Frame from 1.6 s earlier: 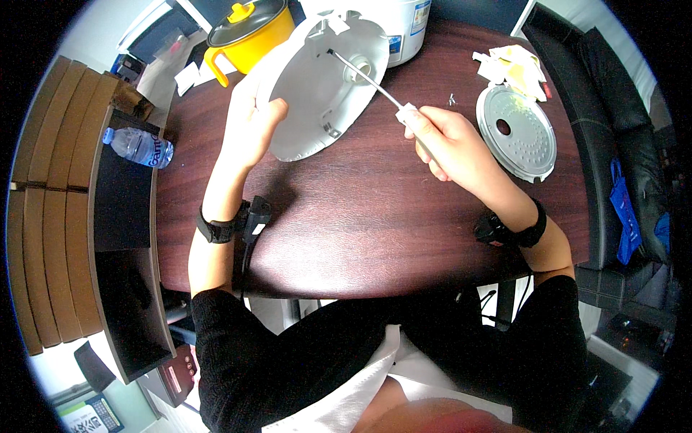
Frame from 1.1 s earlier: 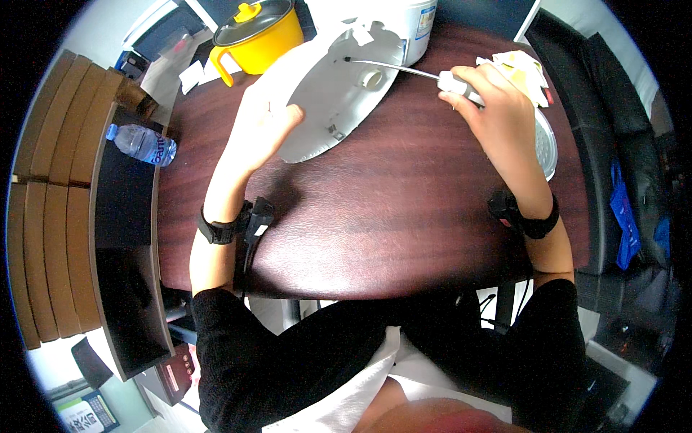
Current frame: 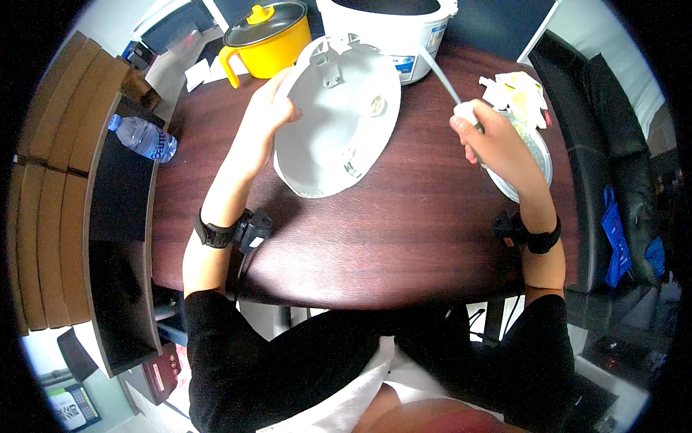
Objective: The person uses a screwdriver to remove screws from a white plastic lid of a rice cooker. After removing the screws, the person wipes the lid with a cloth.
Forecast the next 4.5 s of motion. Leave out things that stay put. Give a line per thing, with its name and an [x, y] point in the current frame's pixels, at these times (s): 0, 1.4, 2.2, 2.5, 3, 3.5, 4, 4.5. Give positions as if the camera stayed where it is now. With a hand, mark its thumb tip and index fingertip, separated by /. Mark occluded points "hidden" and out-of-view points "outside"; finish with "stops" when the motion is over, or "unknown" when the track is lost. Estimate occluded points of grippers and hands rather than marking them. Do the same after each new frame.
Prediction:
white plastic rice cooker lid: [336, 117] [324, 126] [322, 117] [315, 122] [308, 125] [309, 124] [329, 112] [330, 111]
screwdriver with grey and white handle: [460, 104] [428, 193] stops
small metal screw: hidden hidden hidden hidden hidden [353, 84] [420, 104] [457, 119]
left hand: [297, 102]/[309, 70] [310, 142]/[326, 69] [313, 115]/[324, 62] [315, 111]/[320, 61] [309, 110]/[319, 62] [311, 104]/[320, 59] [297, 104]/[303, 62] [293, 104]/[300, 62]
right hand: [452, 121]/[460, 128] [403, 73]/[394, 58] [410, 148]/[420, 146] [341, 78]/[347, 78] [347, 80]/[350, 75] [359, 90]/[367, 82] [473, 144]/[479, 148] [461, 120]/[466, 121]

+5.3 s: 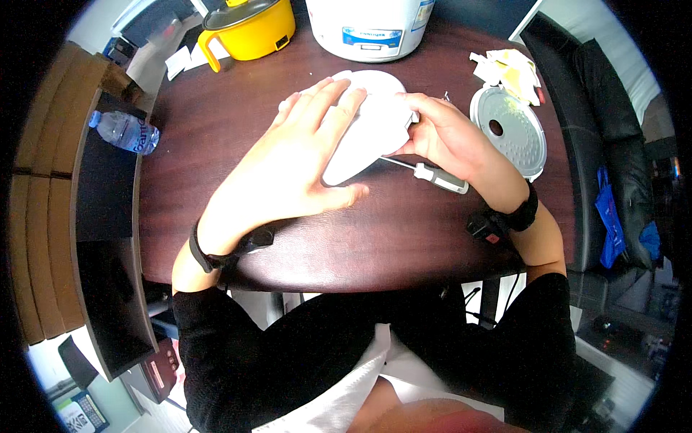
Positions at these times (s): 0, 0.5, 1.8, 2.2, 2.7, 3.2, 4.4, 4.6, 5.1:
white plastic rice cooker lid: [365, 121] [338, 137] [290, 137] [273, 135] stops
white plastic lid handle: hidden [335, 121] [264, 57] [230, 34] [256, 47] [295, 61] [408, 85] [392, 89] [394, 92]
white and yellow cloth: [514, 73] [514, 73] [514, 73] [514, 73] [520, 77] [517, 74] [463, 60] [437, 62] [448, 67]
left hand: [348, 179]/[362, 90] [311, 138]/[316, 109] [269, 77]/[252, 66] [242, 36]/[241, 60] [261, 54]/[260, 69] [303, 72]/[288, 88] [420, 97]/[414, 83] [409, 82]/[409, 71] [414, 96]/[409, 83]
right hand: [403, 92]/[376, 99] [389, 115]/[374, 111] [327, 101]/[337, 100] [315, 99]/[318, 80] [528, 76]/[539, 70] [514, 57]/[521, 55] [430, 54]/[437, 29] [410, 78]/[416, 47] [415, 79]/[423, 54]

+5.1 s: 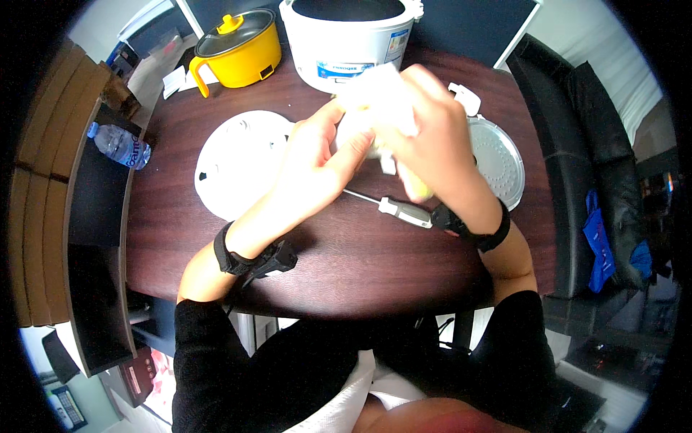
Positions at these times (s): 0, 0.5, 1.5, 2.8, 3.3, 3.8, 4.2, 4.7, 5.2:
white plastic lid handle: [350, 129] [352, 122] [348, 121] [371, 111] [368, 105] [313, 120] [371, 112] [342, 105] [342, 111]
white and yellow cloth: [384, 106] [386, 103] [385, 118] [403, 125] [394, 133] [378, 127] [432, 112] [381, 141] [393, 141]
left hand: [368, 133]/[367, 119] [365, 132]/[362, 111] [361, 137]/[355, 103] [361, 139]/[357, 105] [342, 135]/[356, 101] [331, 129]/[353, 101] [339, 134]/[360, 102] [354, 110]/[360, 121] [332, 89]/[344, 146]
right hand: [370, 116]/[378, 90] [376, 111]/[392, 90] [372, 113]/[384, 89] [393, 86]/[391, 79] [388, 90]/[393, 85] [369, 106]/[390, 96] [412, 75]/[418, 72] [390, 92]/[380, 67] [397, 92]/[384, 76]

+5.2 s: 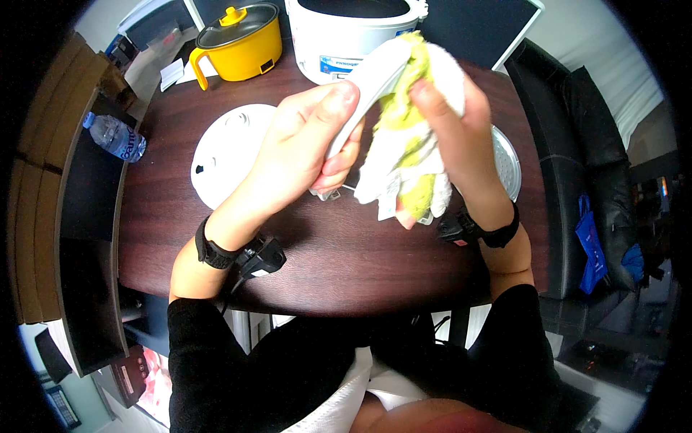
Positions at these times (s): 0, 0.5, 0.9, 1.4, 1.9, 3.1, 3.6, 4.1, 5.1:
white plastic lid handle: [355, 102] [360, 100] [356, 118] [354, 118] [333, 121] [326, 112] [366, 128] [349, 129] [338, 90]
white and yellow cloth: [411, 132] [396, 146] [420, 134] [423, 126] [425, 108] [431, 121] [429, 125] [408, 108] [459, 133]
left hand: [347, 79]/[354, 137] [351, 83]/[357, 136] [345, 80]/[351, 147] [346, 81]/[352, 140] [333, 73]/[325, 143] [320, 66]/[321, 133] [356, 91]/[342, 153] [346, 78]/[359, 132] [354, 91]/[342, 115]
right hand: [409, 87]/[396, 72] [395, 92]/[389, 70] [420, 84]/[396, 68] [428, 70]/[416, 55] [413, 105]/[417, 72] [417, 93]/[421, 79] [409, 85]/[414, 81] [392, 105]/[412, 75] [466, 91]/[424, 84]

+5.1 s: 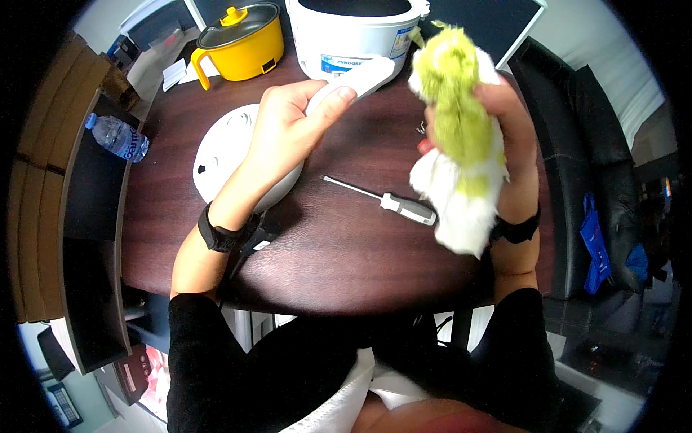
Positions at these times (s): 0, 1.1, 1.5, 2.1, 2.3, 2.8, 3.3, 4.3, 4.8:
white plastic lid handle: [337, 89] [349, 82] [355, 109] [357, 107] [379, 105] [382, 111] [352, 86] [374, 82] [394, 62]
white and yellow cloth: [460, 132] [425, 92] [394, 102] [389, 101] [428, 90] [415, 118] [446, 81] [451, 76] [388, 150]
left hand: [353, 90]/[342, 115] [361, 87]/[347, 105] [378, 114]/[367, 102] [378, 118]/[363, 107] [388, 125]/[373, 113] [366, 139]/[359, 116] [343, 110]/[315, 104] [355, 112]/[321, 108] [379, 107]/[354, 114]
right hand: [467, 90]/[424, 82] [431, 76]/[434, 46] [389, 103]/[395, 73] [388, 102]/[395, 74] [426, 67]/[426, 51] [412, 67]/[398, 56] [460, 46]/[447, 33] [457, 48]/[455, 40] [407, 70]/[379, 70]

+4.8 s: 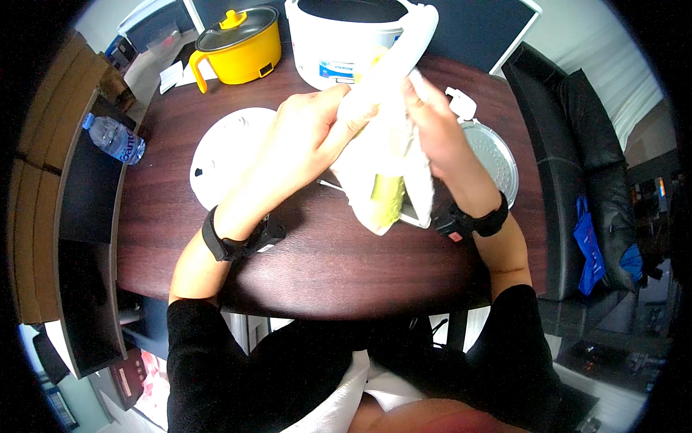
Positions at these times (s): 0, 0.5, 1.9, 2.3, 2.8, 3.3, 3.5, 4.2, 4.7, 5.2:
white plastic lid handle: [389, 67] [385, 65] [366, 93] [367, 98] [361, 98] [355, 94] [382, 86] [374, 94] [360, 111] [357, 113]
white and yellow cloth: [384, 154] [379, 162] [405, 88] [402, 90] [392, 94] [390, 97] [438, 79] [413, 68] [392, 78] [384, 76]
left hand: [375, 111]/[350, 118] [371, 107]/[357, 116] [368, 102]/[353, 146] [370, 107]/[353, 145] [369, 109]/[349, 146] [366, 109]/[346, 146] [370, 108]/[350, 147] [371, 110]/[353, 147] [359, 134]/[362, 135] [373, 142]/[366, 126]
right hand: [403, 75]/[374, 75] [396, 85]/[377, 77] [400, 84]/[408, 65] [396, 88]/[401, 70] [392, 92]/[397, 81] [391, 92]/[396, 77] [436, 54]/[440, 47] [415, 77]/[414, 56] [390, 87]/[383, 72] [381, 98]/[371, 85]

